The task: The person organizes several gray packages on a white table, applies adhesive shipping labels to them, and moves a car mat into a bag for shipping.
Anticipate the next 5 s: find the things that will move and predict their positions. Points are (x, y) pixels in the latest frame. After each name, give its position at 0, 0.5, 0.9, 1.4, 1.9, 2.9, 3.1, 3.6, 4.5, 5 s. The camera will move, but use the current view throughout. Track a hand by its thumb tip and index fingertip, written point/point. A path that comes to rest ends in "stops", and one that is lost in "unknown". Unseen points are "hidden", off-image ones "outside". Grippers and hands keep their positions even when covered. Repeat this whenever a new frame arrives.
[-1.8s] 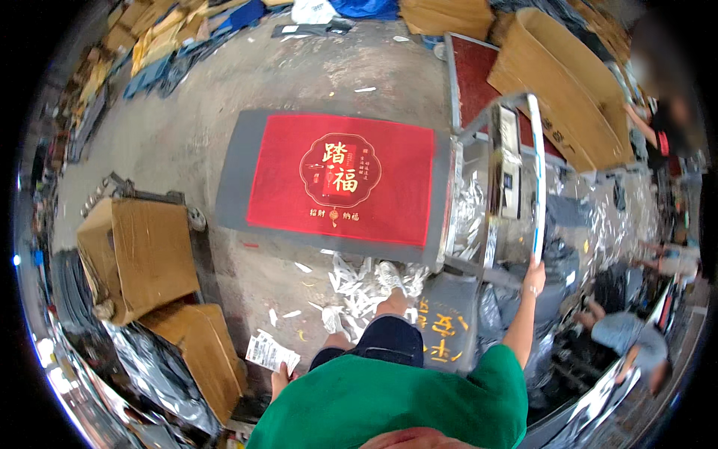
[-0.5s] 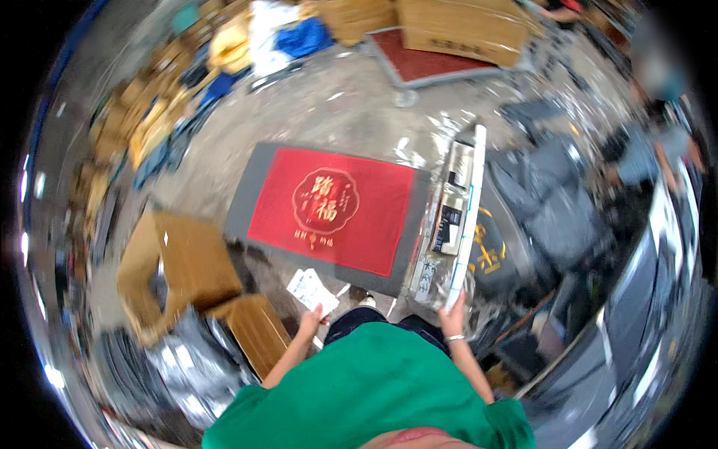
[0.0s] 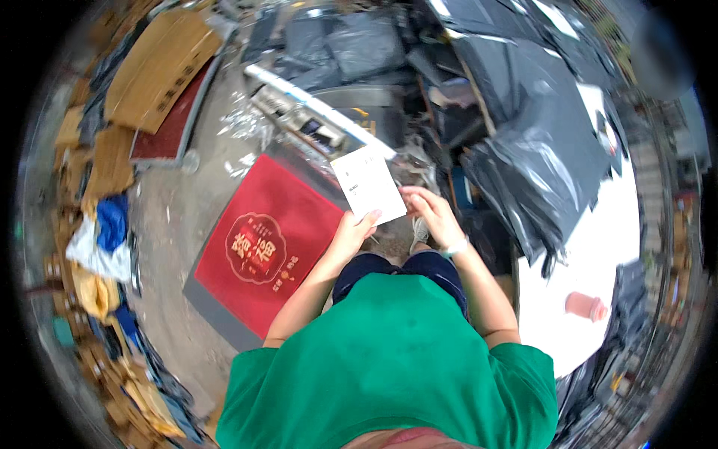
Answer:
white shipping label: (369, 185) (520, 201) (560, 203) (576, 198) (555, 193) (546, 194) hidden hidden hidden hidden
white shipping label: hidden (507, 193) (543, 208) (556, 193) (544, 166) (578, 137) (638, 245) (603, 174) (582, 180) (554, 174)
white shipping label: hidden hidden hidden hidden hidden hidden hidden (600, 146) (553, 186) (553, 201)
gray plastic package: (538, 180) (538, 180) (538, 180) (538, 180) (538, 180) (555, 161) (610, 188) hidden hidden hidden
left hand: (377, 211)/(380, 212) (514, 215)/(510, 180) (548, 225)/(547, 221) (562, 203)/(560, 204) (532, 151)/(534, 149) (577, 143)/(576, 140) (638, 225)/(642, 224) (601, 177)/(600, 167) (561, 192)/(559, 191) (567, 192)/(563, 189)
right hand: (410, 197)/(403, 190) (533, 230)/(523, 229) (570, 229)/(564, 224) (578, 214)/(583, 210) (587, 204)/(583, 200) (531, 236)/(535, 228) (576, 216)/(580, 211) (633, 203)/(628, 195) (585, 200)/(582, 207) (570, 192)/(565, 191)

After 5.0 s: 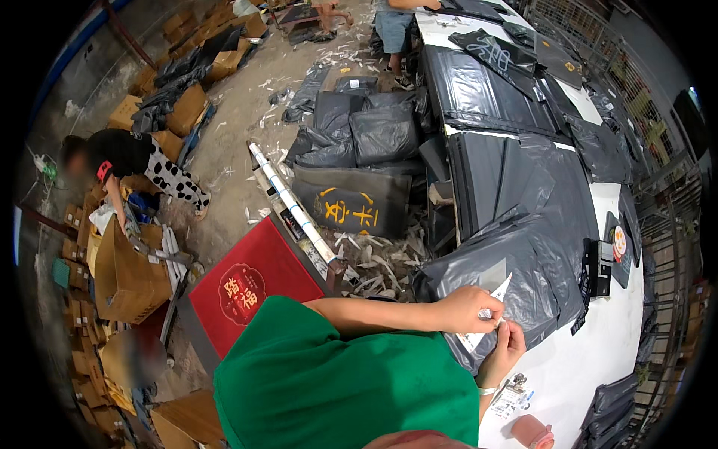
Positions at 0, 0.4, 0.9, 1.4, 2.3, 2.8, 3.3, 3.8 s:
white shipping label: (494, 301) (591, 330) (528, 307) (523, 306) hidden hidden hidden hidden
white shipping label: (471, 335) (368, 196) (424, 219) (494, 252) (608, 313) (556, 323) (536, 315) (541, 322)
gray plastic package: (505, 281) (505, 281) (505, 281) (519, 297) hidden hidden hidden hidden
left hand: (493, 326)/(491, 322) (360, 202)/(363, 202) (420, 220)/(421, 204) (497, 249)/(496, 250) (610, 313)/(610, 309) (511, 322)/(514, 319) (496, 319)/(496, 321) (414, 207)/(412, 209)
right hand: (505, 325)/(501, 322) (583, 346)/(577, 345) (518, 293)/(538, 285) (479, 352)/(472, 357) (611, 364)/(615, 350) (526, 353)/(527, 340) (506, 347)/(510, 334) (544, 338)/(539, 334)

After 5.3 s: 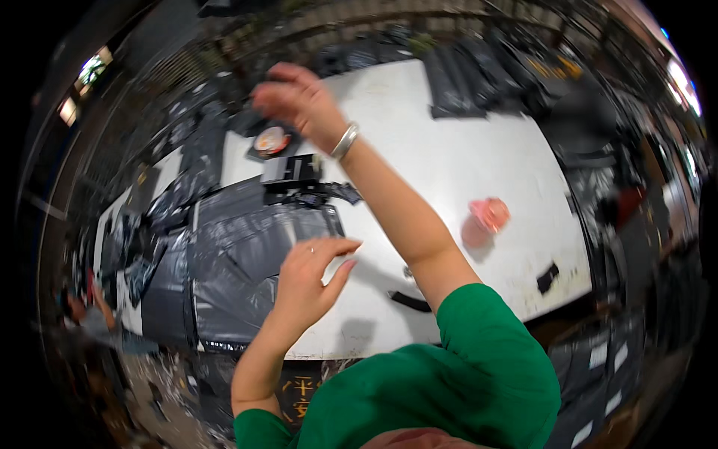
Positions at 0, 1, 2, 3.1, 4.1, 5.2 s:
stack of narrow gray mailer bags: (269, 224) (269, 224) (269, 224) (269, 224) (252, 239) (283, 241)
wide flat gray mailer bag: (230, 286) (230, 286) (230, 286) (216, 321) (216, 274) (216, 274)
left hand: (345, 264)/(347, 248) (335, 382)/(334, 375) (321, 416)/(318, 413) (269, 384)/(269, 378) (221, 261)/(225, 264) (261, 265)/(264, 244)
right hand: (289, 99)/(284, 82) (497, 218)/(494, 190) (371, 326)/(364, 315) (252, 344)/(243, 340) (285, 259)/(269, 246) (299, 274)/(297, 261)

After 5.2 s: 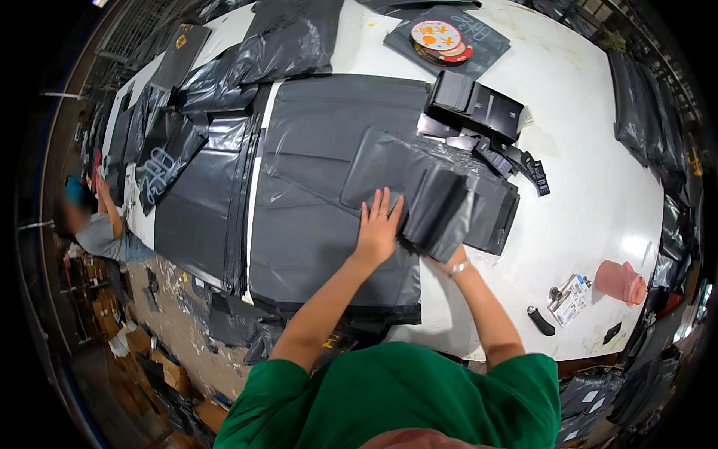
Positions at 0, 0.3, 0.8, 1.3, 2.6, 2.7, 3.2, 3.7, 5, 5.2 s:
platform cart carrying a red mat: (315, 414) (315, 414) (315, 414) (315, 414) (315, 414) (315, 414) (315, 414) (315, 414) (359, 431) (363, 433)
stack of narrow gray mailer bags: (426, 196) (427, 198) (411, 288) (347, 326) (370, 355) (379, 349) (428, 277) hidden hidden hidden
left hand: (382, 220)/(396, 193) (368, 176)/(350, 159) (357, 332)/(355, 323) (358, 323)/(363, 309) (353, 360)/(371, 353) (359, 354)/(378, 350) (434, 290)/(425, 283) (435, 264)/(427, 261) (341, 416)/(329, 427) (354, 425)/(340, 436)
right hand: (427, 243)/(427, 222) (432, 278)/(427, 267) (451, 289)/(438, 278) (394, 325)/(368, 319) (378, 351)/(386, 332) (388, 344)/(398, 324) (422, 291)/(430, 275) (447, 312)/(451, 297) (357, 349)/(352, 346) (361, 355)/(358, 353)

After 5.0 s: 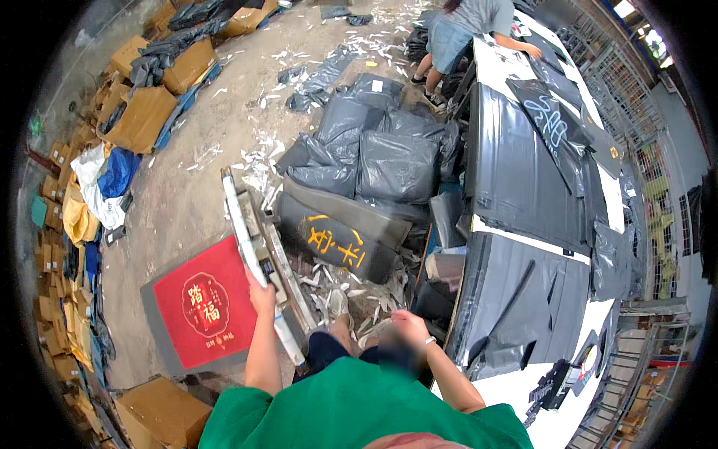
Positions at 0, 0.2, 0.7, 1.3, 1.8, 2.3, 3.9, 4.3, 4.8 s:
platform cart carrying a red mat: (224, 297) (218, 302) (205, 305) stops
bulky gray plastic package: (397, 166) (397, 166) (397, 166) (397, 166) (397, 166) (397, 166) (397, 166) (393, 178) (390, 149)
left hand: (265, 288)/(241, 267) (250, 304)/(227, 283) (231, 326)/(214, 322) (285, 314)/(274, 311) (347, 263)/(347, 263) (355, 252)/(356, 253) (330, 266)/(331, 265) (315, 310)/(310, 302) (353, 165)/(350, 150)
right hand: (394, 322)/(392, 315) (380, 324)/(378, 318) (407, 301)/(408, 296) (466, 129)/(475, 113) (471, 128)/(476, 111) (471, 128)/(476, 111) (454, 127)/(457, 115) (427, 156)/(438, 161) (396, 127)/(395, 122)

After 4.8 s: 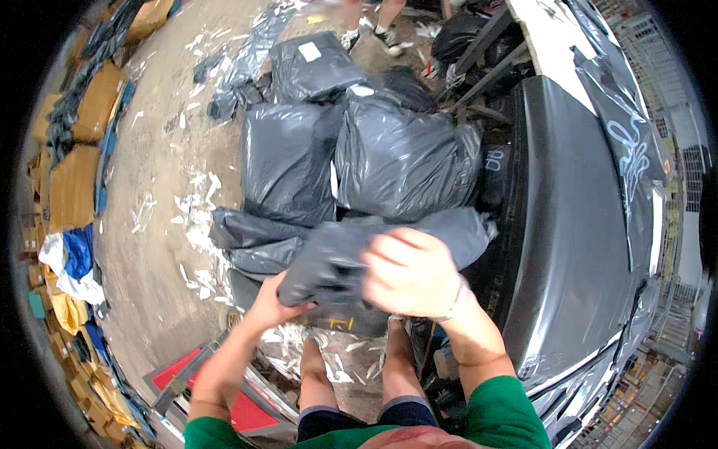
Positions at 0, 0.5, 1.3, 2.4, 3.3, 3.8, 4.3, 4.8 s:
bulky gray plastic package: (376, 256) (415, 153) (417, 148) (428, 156) (428, 156) (428, 156) hidden hidden
gray plastic package: (252, 229) (252, 229) (252, 229) (259, 229) (227, 232) (269, 293) (410, 159) (421, 151)
dark mat in a printed plastic bag: (260, 260) (260, 260) (260, 260) (263, 284) (304, 307) (296, 301) (285, 292) (285, 292)
left hand: (311, 308)/(300, 266) (395, 197)/(405, 197) (389, 184)/(392, 191) (314, 291)/(313, 284) (322, 341)/(321, 332) (225, 326)/(242, 310) (361, 231)/(370, 222) (297, 235)/(312, 232)
right hand: (385, 291)/(382, 282) (428, 218)/(435, 196) (460, 221)/(449, 205) (232, 229)/(234, 215) (262, 255)/(259, 247) (311, 346)/(320, 330) (502, 138)/(516, 113) (426, 177)/(442, 156)

